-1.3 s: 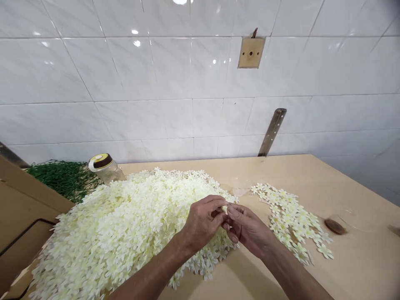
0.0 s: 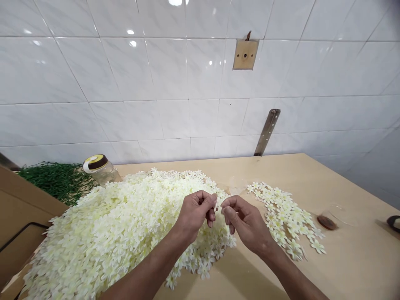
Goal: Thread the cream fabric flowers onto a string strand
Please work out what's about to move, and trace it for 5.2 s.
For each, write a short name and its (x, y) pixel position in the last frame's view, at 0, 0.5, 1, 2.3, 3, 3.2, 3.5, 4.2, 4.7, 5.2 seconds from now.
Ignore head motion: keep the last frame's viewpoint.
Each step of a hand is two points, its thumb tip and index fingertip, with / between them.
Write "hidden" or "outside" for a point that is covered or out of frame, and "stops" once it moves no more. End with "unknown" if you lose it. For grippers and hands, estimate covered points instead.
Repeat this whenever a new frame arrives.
cream fabric flower: (218, 206) (218, 206) (219, 206) (225, 206) (226, 201) (223, 203) (224, 203) (222, 202) (222, 205) (226, 206)
left hand: (219, 196)/(215, 208) (219, 196)/(220, 210) (220, 197)/(218, 209) (224, 203)/(222, 212) (225, 202)/(226, 210) (222, 199)/(224, 208) (221, 198)/(222, 209) (225, 202)/(226, 211) (225, 211)/(233, 216) (221, 209)/(227, 206)
right hand: (225, 211)/(222, 211) (225, 211)/(218, 204) (224, 210)/(219, 207) (230, 208)/(226, 211) (232, 206)/(226, 201) (230, 208)/(220, 201) (230, 208)/(222, 196) (232, 207)/(221, 197) (230, 205)/(224, 201) (235, 201)/(229, 204)

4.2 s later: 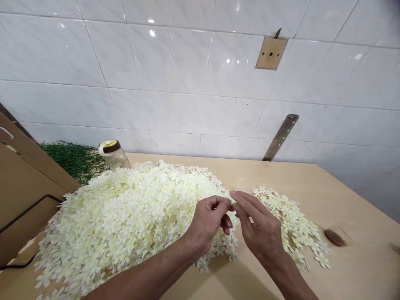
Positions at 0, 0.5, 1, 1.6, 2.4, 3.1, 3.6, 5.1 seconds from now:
cream fabric flower: (231, 200) (230, 203) (234, 204) (243, 204) (245, 208) (235, 205) (232, 203) (229, 207)
left hand: (234, 200)/(233, 209) (233, 210)/(239, 216) (229, 207)/(235, 205) (219, 195)/(223, 193) (219, 194)/(223, 193) (228, 202)/(230, 203) (232, 203)/(230, 208) (230, 203)/(229, 213)
right hand: (240, 206)/(230, 195) (237, 205)/(231, 200) (243, 201)/(236, 203) (247, 198)/(241, 210) (246, 197)/(239, 208) (241, 199)/(232, 200) (235, 207)/(231, 201) (235, 209)/(226, 206)

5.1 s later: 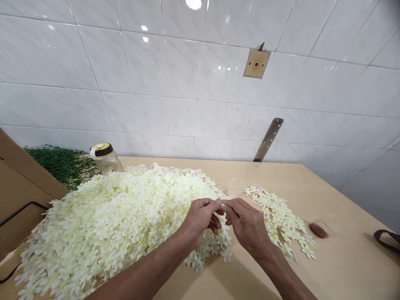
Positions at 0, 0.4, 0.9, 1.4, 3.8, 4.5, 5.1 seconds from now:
cream fabric flower: (223, 206) (222, 200) (225, 198) (225, 203) (249, 273) (225, 231) (198, 176)
thin clear string: hidden hidden hidden hidden hidden (239, 184) (195, 178)
left hand: (223, 202)/(222, 212) (223, 200)/(221, 208) (225, 198)/(228, 207) (234, 206)/(235, 225) (248, 279)/(242, 281) (227, 226)/(224, 237) (201, 174)/(200, 185)
right hand: (228, 207)/(219, 205) (227, 205)/(219, 198) (231, 207)/(224, 193) (234, 218)/(228, 199) unknown

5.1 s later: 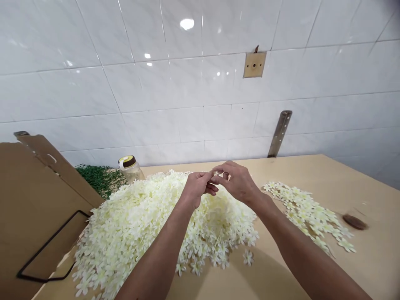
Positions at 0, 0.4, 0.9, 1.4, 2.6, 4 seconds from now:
thin clear string: (212, 176) (218, 175) (220, 173) (222, 174) (218, 177) (219, 172)
left hand: (217, 172)/(218, 183) (218, 171)/(220, 181) (221, 170)/(224, 177) (222, 168)/(224, 178) (218, 174)/(218, 179) (220, 169)/(222, 175)
right hand: (215, 178)/(213, 174) (219, 177)/(218, 173) (222, 170)/(223, 174) (223, 167)/(225, 175) (223, 174)/(221, 171) (223, 169)/(222, 172)

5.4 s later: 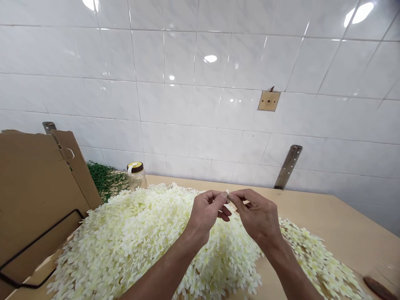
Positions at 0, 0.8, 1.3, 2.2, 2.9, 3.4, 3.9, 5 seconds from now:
cream fabric flower: (227, 193) (225, 195) (222, 193) (218, 189) (219, 193) (223, 199) (222, 198) (212, 188)
cream fabric flower: hidden (237, 191) (231, 200) (231, 201) (230, 205) (227, 212) (225, 216) (222, 208)
thin clear string: (227, 197) (223, 199) (223, 200) (220, 197) (222, 200) (221, 207) (221, 208) (215, 198)
left hand: (230, 194)/(229, 202) (224, 192)/(224, 200) (220, 192)/(220, 197) (216, 188)/(216, 195) (216, 193)/(217, 197) (221, 197)/(219, 203) (219, 196)/(217, 202) (210, 186)/(207, 194)
right hand: (233, 195)/(230, 199) (239, 188)/(236, 196) (230, 197)/(234, 201) (234, 198)/(236, 208) (233, 196)/(236, 212) (224, 206)/(234, 221) (222, 212)/(230, 223) (226, 205)/(228, 216)

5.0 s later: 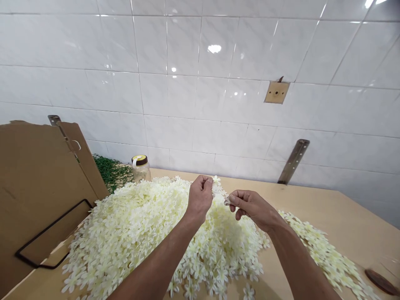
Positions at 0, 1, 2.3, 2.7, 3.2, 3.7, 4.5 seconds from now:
cream fabric flower: (216, 181) (219, 182) (219, 183) (225, 186) (224, 185) (224, 184) (219, 184)
left hand: (214, 179)/(212, 186) (215, 180)/(213, 188) (215, 180)/(214, 188) (218, 185)/(220, 191) (220, 186)/(222, 191) (219, 186)/(223, 191) (216, 182)/(214, 191)
right hand: (230, 197)/(232, 208) (230, 194)/(234, 200) (225, 200)/(226, 206) (224, 194)/(224, 204) (226, 192)/(220, 203) (224, 195)/(223, 207) (224, 196)/(222, 201)

